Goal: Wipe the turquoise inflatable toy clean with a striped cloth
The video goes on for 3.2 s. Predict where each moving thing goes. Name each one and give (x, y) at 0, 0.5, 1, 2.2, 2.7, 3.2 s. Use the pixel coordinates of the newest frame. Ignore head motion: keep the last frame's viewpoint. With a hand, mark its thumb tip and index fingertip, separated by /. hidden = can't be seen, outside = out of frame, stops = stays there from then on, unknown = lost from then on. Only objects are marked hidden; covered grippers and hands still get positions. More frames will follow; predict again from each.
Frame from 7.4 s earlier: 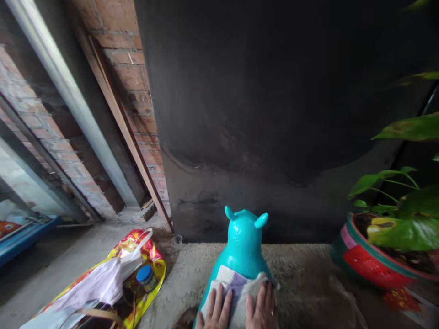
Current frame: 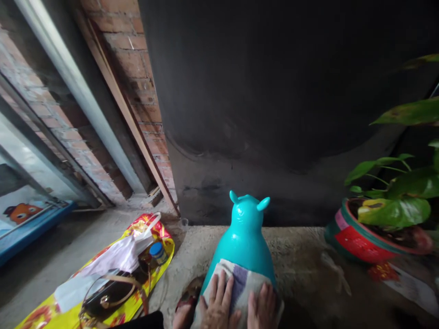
white and purple striped cloth: (240, 292) (242, 281) (242, 280) (239, 320) outside outside
left hand: (233, 313)/(230, 277) (238, 307)/(237, 275) (238, 298)/(235, 267) (220, 319)/(230, 314) outside/(220, 322) (207, 314)/(211, 306)

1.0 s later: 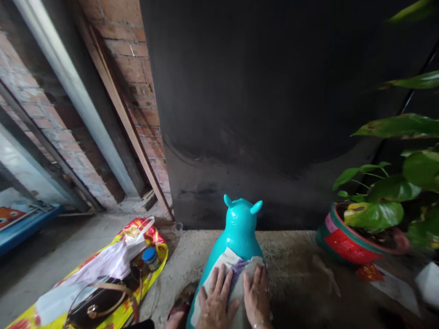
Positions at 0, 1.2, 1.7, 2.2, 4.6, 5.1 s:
white and purple striped cloth: (236, 283) (233, 324) outside outside (231, 287) (232, 288)
left hand: (232, 302)/(230, 271) (214, 323)/(224, 317) outside/(215, 325) (201, 318)/(206, 310) (209, 316)/(209, 306) (207, 318)/(208, 309)

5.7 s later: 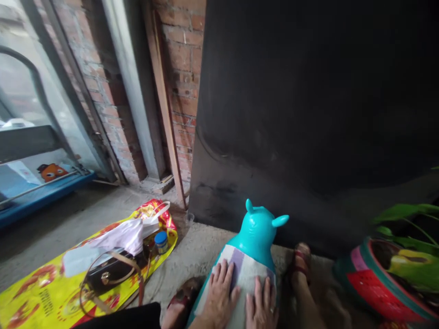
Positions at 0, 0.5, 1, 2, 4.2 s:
white and purple striped cloth: (243, 283) (244, 277) (240, 302) (239, 284) (235, 290)
left hand: (236, 286)/(232, 262) (240, 273)/(235, 253) (233, 315)/(229, 285) (233, 294)/(230, 270) (211, 301)/(212, 285)
right hand: (250, 291)/(257, 277) (251, 280)/(261, 268) unknown

